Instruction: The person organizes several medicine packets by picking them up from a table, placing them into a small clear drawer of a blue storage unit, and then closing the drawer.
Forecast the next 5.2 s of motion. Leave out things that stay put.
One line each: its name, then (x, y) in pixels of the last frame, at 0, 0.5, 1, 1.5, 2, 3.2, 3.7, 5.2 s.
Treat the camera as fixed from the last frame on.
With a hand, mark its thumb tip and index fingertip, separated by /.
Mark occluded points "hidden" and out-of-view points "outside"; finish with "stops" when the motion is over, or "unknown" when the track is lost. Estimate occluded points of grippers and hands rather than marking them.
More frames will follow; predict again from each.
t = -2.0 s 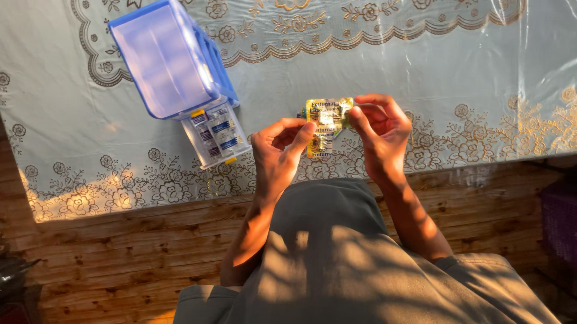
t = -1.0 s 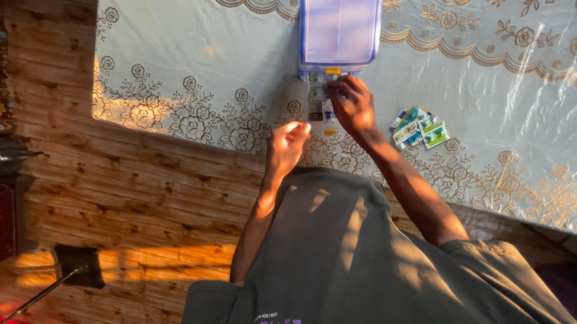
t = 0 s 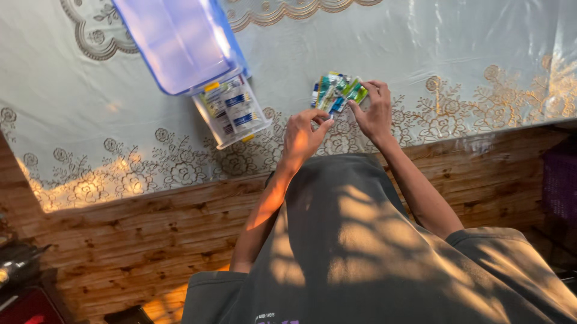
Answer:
lime green medicine packet: (355, 92) (349, 90) (369, 102) (274, 122) (229, 131) (241, 124) stops
white and blue medicine packet: (334, 96) (334, 96) (334, 96) (334, 96) (334, 96) (340, 101) (369, 95) (234, 113)
left hand: (332, 121)/(326, 115) (344, 108)/(326, 91) (354, 112)/(351, 105) (259, 135)/(258, 131) (212, 161)/(206, 157) (329, 110)/(323, 110) (356, 96)/(353, 95) (220, 123)/(213, 116)
right hand: (351, 102)/(361, 85) (361, 100)/(364, 97) (391, 116)/(397, 106) (291, 130)/(292, 108) (235, 128)/(235, 124) (357, 109)/(359, 100) (389, 102)/(382, 101) (251, 127)/(233, 103)

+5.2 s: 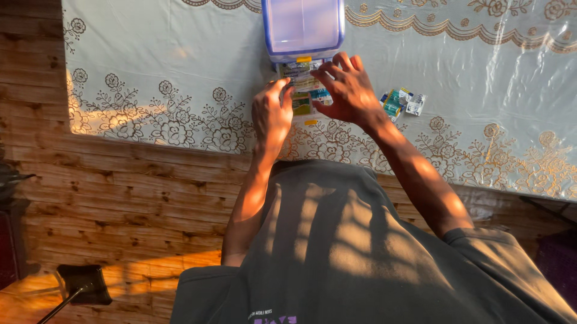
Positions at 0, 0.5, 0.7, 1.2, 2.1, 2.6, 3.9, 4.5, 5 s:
white and blue medicine packet: (307, 83) (310, 81) (309, 79) (309, 79) (333, 76) stops
small silver foil packet: (416, 105) (416, 105) (416, 105) (416, 105) (416, 105) (416, 105) (444, 103) (439, 115) (342, 100)
teal medicine packet with yellow edge: (393, 103) (393, 103) (393, 103) (393, 103) (393, 103) (393, 103) (375, 107) (381, 108) (361, 137)
left hand: (291, 87)/(288, 78) (286, 87)/(290, 66) (283, 90)/(287, 73) (284, 95)/(288, 74) (337, 105)/(336, 95) (390, 118)/(384, 104) (375, 114)/(371, 112) (378, 123)/(377, 115) (358, 143)/(352, 139)
right hand: (316, 103)/(313, 72) (315, 97)/(313, 68) (315, 94)/(311, 65) (316, 92)/(315, 64) (369, 93)/(376, 84) (394, 117)/(407, 113) (451, 109)/(448, 105) (460, 115)/(456, 113) (350, 103)/(352, 101)

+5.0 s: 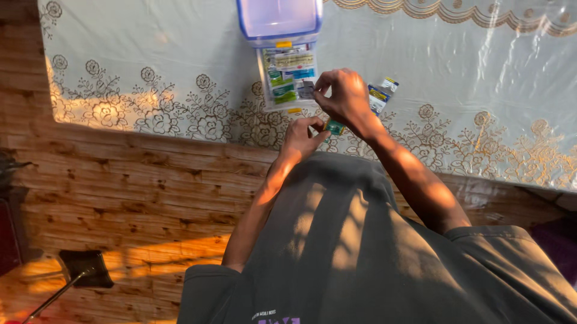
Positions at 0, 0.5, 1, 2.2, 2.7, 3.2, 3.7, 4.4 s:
small silver foil packet: (307, 89) (298, 91) (319, 90) stops
teal medicine packet with yellow edge: (334, 127) (323, 130) (328, 129) (376, 98) (272, 79) (292, 69) stops
navy, yellow and silver medicine packet: (380, 97) (380, 97) (380, 97) (380, 97) (380, 97) (380, 97) (391, 98) (452, 101)
left hand: (329, 133)/(323, 129) (316, 139)/(312, 135) (318, 139)/(316, 136) (369, 112)/(367, 112) (268, 118)/(263, 115) (284, 121)/(280, 119) (363, 116)/(360, 113) (442, 98)/(435, 100)
right hand: (315, 93)/(317, 90) (305, 90)/(306, 79) (314, 78)/(316, 77) (390, 105)/(390, 100) (279, 75)/(283, 71) (311, 72)/(320, 74) (382, 106)/(411, 83) (470, 108)/(472, 96)

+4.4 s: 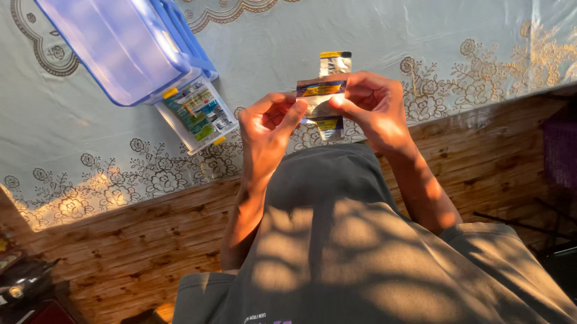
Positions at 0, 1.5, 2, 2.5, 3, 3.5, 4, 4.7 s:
navy, yellow and silver medicine packet: (323, 97) (208, 95) (214, 95) (215, 91) (215, 91) hidden hidden hidden
clear drawer with yellow handle: (198, 116) (198, 116) (198, 116) (198, 116) (201, 117) (195, 95) (190, 100) (190, 100)
left hand: (303, 103)/(302, 104) (196, 165)/(191, 161) (199, 162)/(193, 157) (215, 139)/(147, 113) (209, 135)/(156, 90) (191, 91)/(166, 83) (189, 90)/(163, 83) (167, 117)/(143, 106)
right hand: (335, 102)/(335, 88) (218, 101)/(196, 88) (213, 106)/(202, 82) (251, 103)/(228, 49) (251, 130)/(211, 48) (213, 78)/(206, 45) (219, 77)/(224, 59) (209, 82)/(210, 56)

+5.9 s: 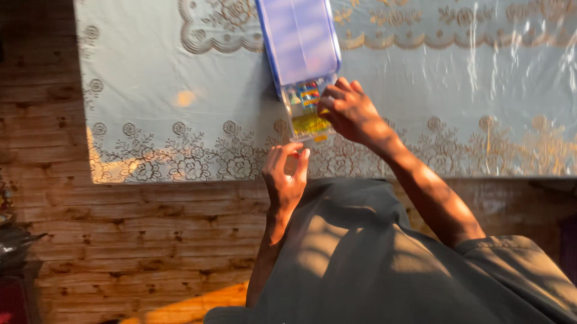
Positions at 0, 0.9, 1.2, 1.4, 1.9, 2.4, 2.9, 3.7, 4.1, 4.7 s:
bright yellow medicine packet: (310, 122) (451, 133) (392, 131) (386, 125) (397, 115) stops
small green and silver packet: hidden (354, 114) (354, 114) (354, 114) (341, 123) (351, 115) (487, 124) (384, 130) (414, 113) (414, 113)
silver and pink foil packet: hidden hidden hidden hidden (359, 114) (359, 114) (359, 114) (319, 118) (359, 108) (411, 106)
left hand: (306, 152)/(299, 147) (422, 141)/(414, 132) (375, 130)/(370, 127) (373, 132)/(364, 122) (322, 129)/(323, 113) (327, 120)/(333, 108) (444, 127)/(436, 108) (313, 121)/(315, 105) (347, 110)/(351, 94) (348, 93)/(342, 83)
right hand: (322, 117)/(321, 108) (453, 143)/(454, 130) (400, 132)/(398, 127) (392, 125)/(393, 122) (393, 148)/(392, 144) (400, 136)/(398, 130) (459, 135)/(451, 130) (386, 131)/(395, 135) (392, 130)/(390, 124) (419, 112)/(416, 112)

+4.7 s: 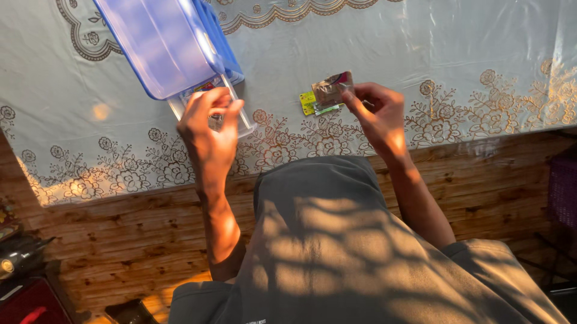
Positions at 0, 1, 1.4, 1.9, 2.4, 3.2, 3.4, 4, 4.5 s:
silver and pink foil packet: (333, 90) (323, 109) (337, 99) hidden hidden hidden hidden hidden hidden
silver foil blister packet: hidden (219, 120) (261, 125) (331, 107) (322, 112) stops
foil strip with colorful front: hidden hidden hidden (221, 108) (214, 117) (325, 113) (332, 100) (320, 108) (323, 103)
left hand: (239, 101)/(226, 92) (211, 116)/(203, 101) (254, 118)/(246, 92) (280, 101)/(269, 86) (217, 123)/(204, 105) (322, 118)/(308, 94) (280, 97)/(268, 81) (215, 116)/(205, 99) (219, 124)/(202, 109)
right hand: (345, 96)/(345, 93) (323, 117)/(328, 118) (325, 121)/(322, 112) (348, 108)/(344, 107) (327, 108)/(336, 106) (340, 125)/(338, 117) (342, 100)/(341, 96) (330, 105)/(335, 101) (322, 114)/(324, 111)

